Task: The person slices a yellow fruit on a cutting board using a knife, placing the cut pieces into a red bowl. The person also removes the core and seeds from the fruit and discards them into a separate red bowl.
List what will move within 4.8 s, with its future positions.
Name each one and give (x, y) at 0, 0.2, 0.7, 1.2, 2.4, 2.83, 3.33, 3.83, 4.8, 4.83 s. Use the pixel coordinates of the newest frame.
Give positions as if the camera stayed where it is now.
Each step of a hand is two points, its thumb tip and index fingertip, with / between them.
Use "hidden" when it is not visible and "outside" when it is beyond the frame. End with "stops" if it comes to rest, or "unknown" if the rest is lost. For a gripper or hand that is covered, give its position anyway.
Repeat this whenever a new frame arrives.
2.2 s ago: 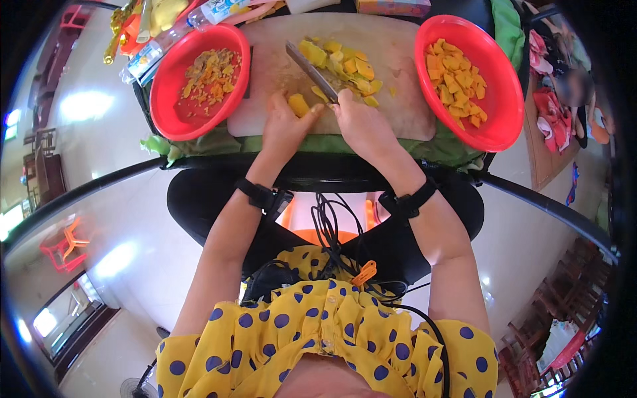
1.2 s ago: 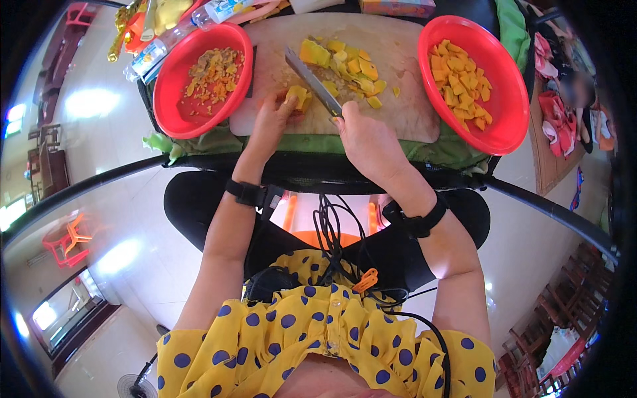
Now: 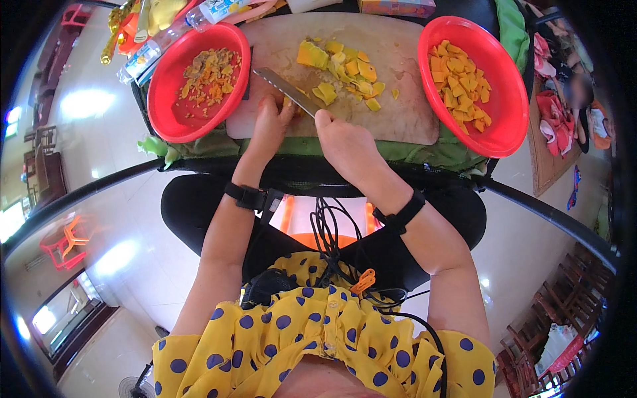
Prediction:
kitchen knife: (293, 95) (296, 88) (314, 81) (319, 71) (317, 80) (321, 91) (318, 91) (309, 97) (293, 102) (293, 102)
left hand: (293, 99)/(287, 102) (293, 100)/(285, 103) (308, 109)/(285, 95) (296, 109)/(300, 97) (311, 113)/(287, 91) (299, 110)/(289, 87) (294, 99)/(302, 95) (301, 105)/(276, 89) (290, 98)/(280, 98) (291, 97)/(281, 97)
right hand: (328, 131)/(330, 125) (324, 121)/(329, 117) (335, 114)/(350, 114) (341, 109)/(356, 110) (341, 115)/(355, 114) (344, 124)/(356, 121) (331, 130)/(343, 132) (323, 135)/(338, 132) (338, 151)/(340, 139) (338, 152)/(340, 139)

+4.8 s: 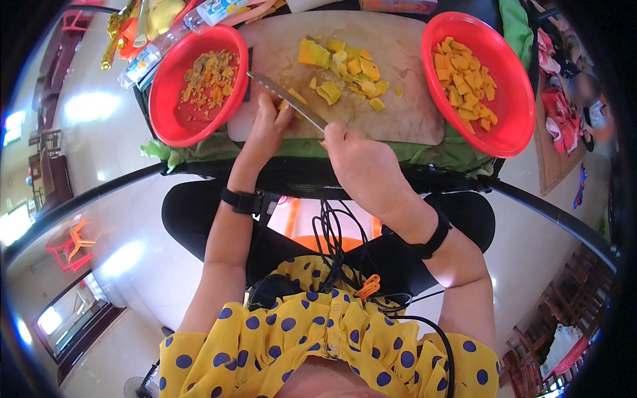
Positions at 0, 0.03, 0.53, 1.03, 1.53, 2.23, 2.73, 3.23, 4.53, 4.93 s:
kitchen knife: (294, 103) (294, 104) (293, 106) (310, 97) (312, 108) (314, 99) (316, 100) (306, 113) (312, 109) (299, 95)
yellow fruit chunk: (292, 101) (292, 102) (298, 107) (300, 111) (294, 100) (287, 106) (297, 103) (294, 105) (299, 113) (301, 113)
left hand: (292, 99)/(282, 99) (292, 99)/(282, 99) (296, 102)/(289, 93) (295, 101)/(287, 97) (288, 97)/(286, 96) (284, 99)/(278, 95) (296, 100)/(281, 94) (297, 105)/(277, 100) (307, 120)/(286, 107) (309, 119)/(289, 115)
right hand: (341, 153)/(343, 140) (340, 154)/(342, 141) (333, 152)/(335, 140) (329, 127)/(335, 123) (339, 143)/(343, 137) (338, 133)/(350, 132) (344, 141)/(356, 140) (342, 156)/(347, 152) (335, 152)/(350, 154) (319, 128)/(330, 129)

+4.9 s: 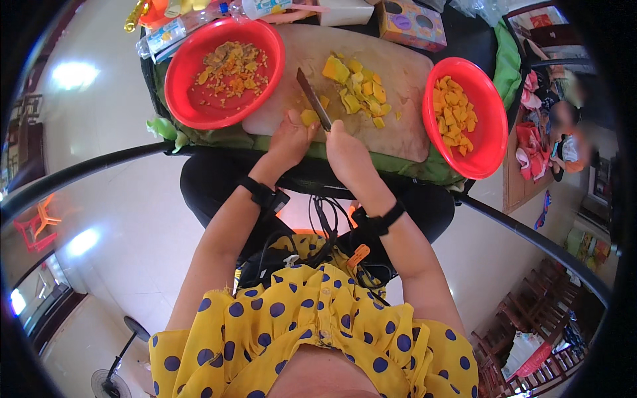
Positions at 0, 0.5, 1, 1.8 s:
kitchen knife: (316, 102) (327, 116) (328, 122) (317, 106)
left hand: (316, 124)/(297, 117) (314, 121)/(293, 106) (316, 120)/(293, 111) (303, 116)/(290, 108)
right hand: (329, 134)/(337, 137) (343, 154)/(355, 157) (346, 160)/(358, 162) (335, 138)/(345, 141)

